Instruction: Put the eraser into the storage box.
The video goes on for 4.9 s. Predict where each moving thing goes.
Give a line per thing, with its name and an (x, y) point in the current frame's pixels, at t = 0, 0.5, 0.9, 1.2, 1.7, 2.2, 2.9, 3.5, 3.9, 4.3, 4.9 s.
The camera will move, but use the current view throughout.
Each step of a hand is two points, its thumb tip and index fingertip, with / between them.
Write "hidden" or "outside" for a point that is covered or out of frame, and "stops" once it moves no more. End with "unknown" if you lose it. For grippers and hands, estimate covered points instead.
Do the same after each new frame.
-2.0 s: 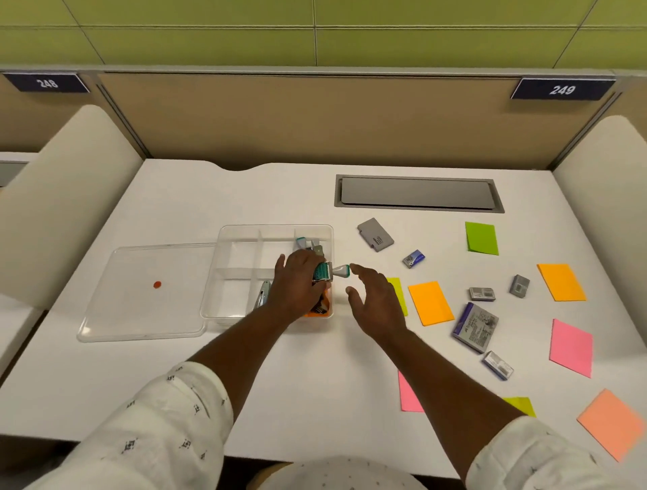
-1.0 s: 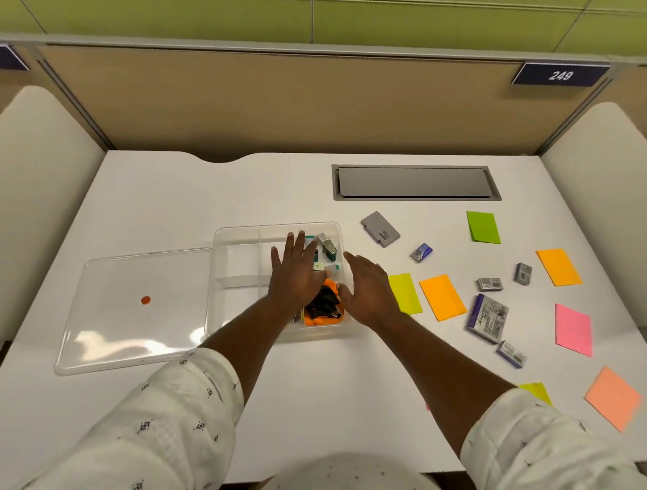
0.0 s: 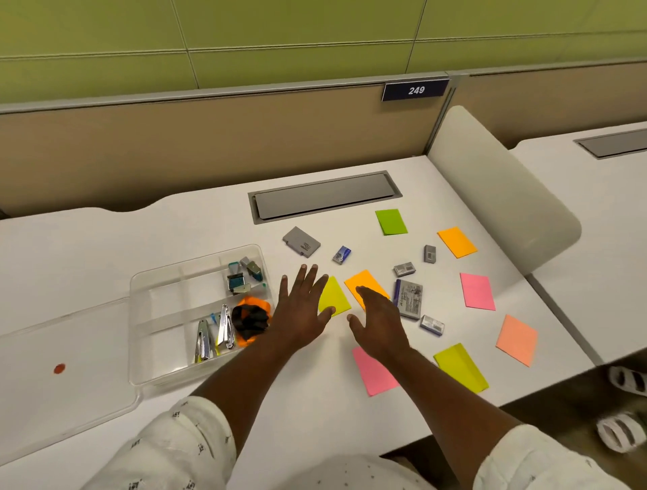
blue-sleeved eraser: (343, 255) (343, 255) (343, 255) (344, 257) (347, 262) (313, 280) (206, 288) (198, 291) (206, 293) stops
grey eraser with barcode: (404, 270) (404, 270) (402, 269) (400, 269) (394, 267) (343, 278) (238, 282) (217, 289) stops
left hand: (331, 306)/(323, 273) (346, 288)/(341, 265) (342, 267)/(347, 246) (337, 264)/(348, 243) (355, 268)/(346, 250) (324, 288)/(312, 268) (206, 298)/(199, 273) (195, 300)/(190, 278) (202, 296)/(193, 273) (247, 296)/(243, 270) (353, 304)/(347, 278)
right hand: (351, 316)/(361, 288) (382, 294)/(388, 272) (396, 274)/(402, 259) (396, 273)/(404, 259) (394, 275)/(391, 253) (345, 289)/(340, 264) (234, 295)/(227, 264) (216, 296)/(202, 264) (224, 298)/(213, 264) (273, 302)/(271, 271) (377, 304)/(373, 276)

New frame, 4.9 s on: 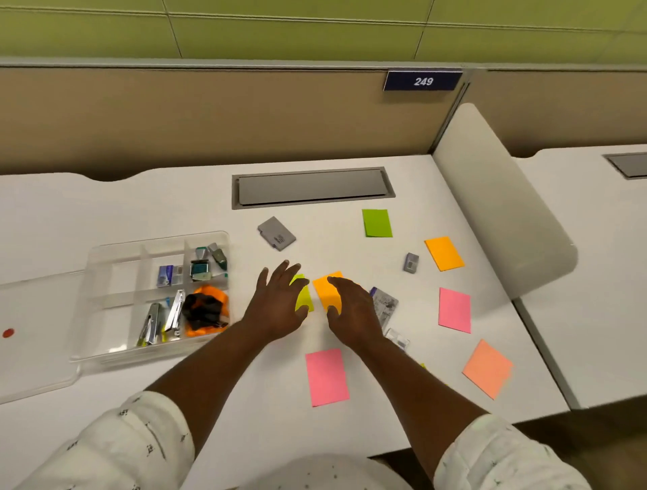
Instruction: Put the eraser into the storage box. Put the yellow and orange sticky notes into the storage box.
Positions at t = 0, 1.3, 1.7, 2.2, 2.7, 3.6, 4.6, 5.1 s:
small grey eraser: (410, 263) (410, 263) (407, 263) (377, 273) (302, 280) (180, 269) hidden hidden
white eraser with purple edge: (397, 339) (395, 304) (378, 290) (351, 286) (274, 289) (161, 264) (153, 276) (153, 276)
left hand: (309, 307)/(308, 279) (398, 308)/(392, 295) (384, 294)/(377, 282) (354, 293)/(347, 278) (280, 295)/(270, 281) (154, 268)/(141, 264) (207, 287)/(202, 268) (269, 296)/(263, 277)
right hand: (335, 311)/(336, 281) (410, 277)/(420, 250) (409, 269)/(415, 247) (375, 282)/(380, 259) (301, 290)/(303, 272) (173, 276)/(168, 254) (226, 292)/(231, 265) (293, 307)/(295, 279)

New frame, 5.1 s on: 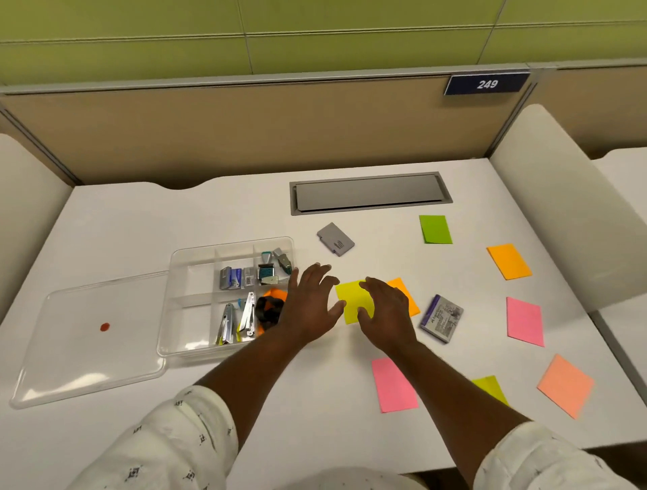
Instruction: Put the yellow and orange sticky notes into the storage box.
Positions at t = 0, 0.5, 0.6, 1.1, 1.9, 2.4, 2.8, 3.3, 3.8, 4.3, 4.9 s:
yellow sticky notes: (353, 301) (353, 301) (353, 301) (353, 301) (364, 299) (365, 303) (349, 317) (337, 299) (300, 286) (263, 295) (262, 293)
orange sticky notes: (403, 296) (403, 296) (403, 296) (403, 296) (397, 307) (402, 303) (399, 292) (398, 280) (351, 267) (281, 269) (202, 273)
left hand: (342, 301)/(335, 282) (357, 317)/(353, 287) (357, 317)/(354, 286) (355, 314)/(353, 277) (355, 313)/(355, 274) (358, 305)/(366, 283) (354, 307)/(348, 298) (336, 283)/(335, 276) (288, 287)/(285, 283) (227, 283)/(232, 283) (181, 279)/(180, 277)
right hand: (362, 313)/(364, 286) (394, 313)/(394, 283) (398, 314)/(398, 282) (399, 310)/(398, 270) (394, 310)/(396, 288) (410, 287)/(402, 281) (416, 280)/(411, 274) (418, 281)/(415, 270) (374, 269)/(371, 258) (303, 273)/(301, 263) (253, 276)/(252, 264)

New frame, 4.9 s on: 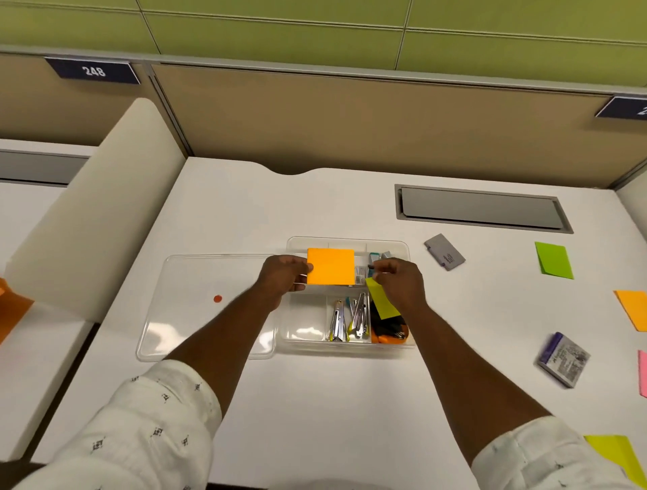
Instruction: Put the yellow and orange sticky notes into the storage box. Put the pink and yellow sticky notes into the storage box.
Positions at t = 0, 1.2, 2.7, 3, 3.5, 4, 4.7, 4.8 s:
yellow sticky notes: (383, 297) (380, 291) (311, 267) (314, 272) stops
orange sticky notes: (331, 267) (306, 267) (294, 272) hidden hidden hidden hidden hidden
left hand: (311, 269)/(309, 267) (294, 249)/(298, 249) (294, 248)/(286, 238) (299, 248)/(282, 230) (334, 277)/(318, 246) (435, 329)/(411, 290) (508, 429)/(488, 375) (504, 429)/(485, 377)
right hand: (377, 279)/(375, 266) (388, 270)/(384, 263) (331, 259)/(329, 242) (325, 260)/(331, 237) (346, 285)/(368, 254) (444, 345)/(462, 305) (522, 435)/(521, 381) (520, 436)/(519, 382)

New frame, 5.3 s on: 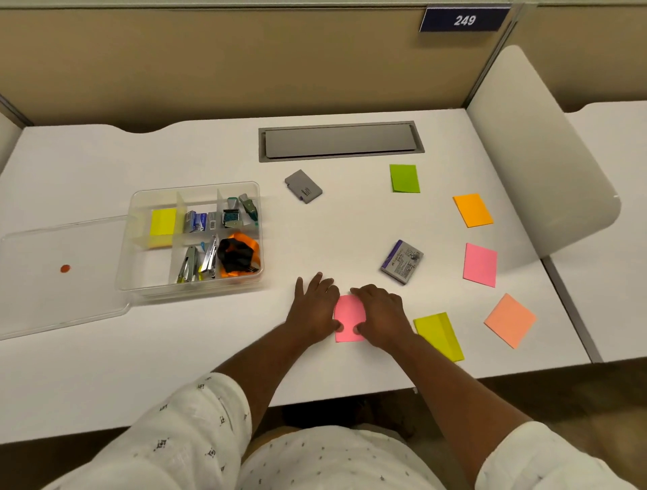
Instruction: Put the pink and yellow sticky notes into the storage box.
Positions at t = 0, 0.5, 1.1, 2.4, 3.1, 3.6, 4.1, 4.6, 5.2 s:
pink sticky notes: (350, 318) (350, 327) (379, 313) (408, 325) (344, 302) (243, 252) (171, 219) (128, 185) (113, 183)
yellow sticky notes: (440, 336) (440, 336) (440, 336) (443, 332) (390, 289) (292, 250) (226, 228) (179, 203) (165, 218)
left hand: (340, 326)/(334, 293) (337, 314)/(336, 295) (365, 309)/(363, 303) (397, 327)/(395, 324) (327, 308)/(325, 305) (222, 257)/(221, 255) (145, 222)/(147, 219) (106, 190)/(105, 189) (88, 186)/(85, 182)
right hand: (355, 330)/(354, 289) (367, 317)/(360, 300) (399, 310)/(402, 290) (461, 334)/(461, 317) (410, 299)/(413, 290) (316, 249)/(309, 238) (242, 217)/(238, 208) (193, 187)/(187, 181) (164, 193)/(160, 189)

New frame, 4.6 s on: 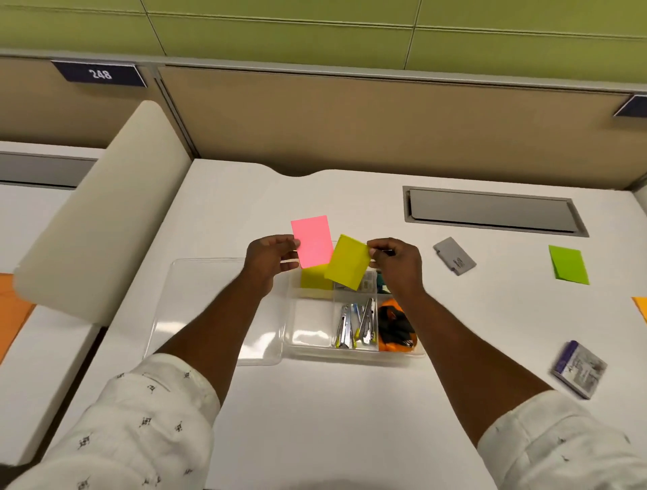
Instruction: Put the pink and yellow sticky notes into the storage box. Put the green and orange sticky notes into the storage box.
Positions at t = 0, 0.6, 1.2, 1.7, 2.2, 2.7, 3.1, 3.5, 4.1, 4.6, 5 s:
pink sticky notes: (312, 240) (292, 233) (316, 256) (316, 273) stops
yellow sticky notes: (348, 262) (322, 269) (325, 260) stops
left hand: (299, 246)/(296, 243) (276, 236)/(274, 231) (299, 253)/(297, 247) (299, 268)/(291, 244) (341, 282)/(323, 243) (425, 317)/(411, 268) (516, 332)/(493, 285) (563, 324)/(543, 285) (571, 283)/(556, 253) (572, 278)/(567, 242) (571, 291)/(569, 248)
right hand: (374, 252)/(370, 246) (335, 250)/(331, 245) (332, 250)/(333, 233) (331, 255)/(333, 244) (349, 281)/(365, 252) (437, 317)/(456, 287) (529, 330)/(544, 301) (587, 327)/(600, 302) (582, 299)/(585, 280) (587, 300)/(586, 285) (597, 299)/(602, 283)

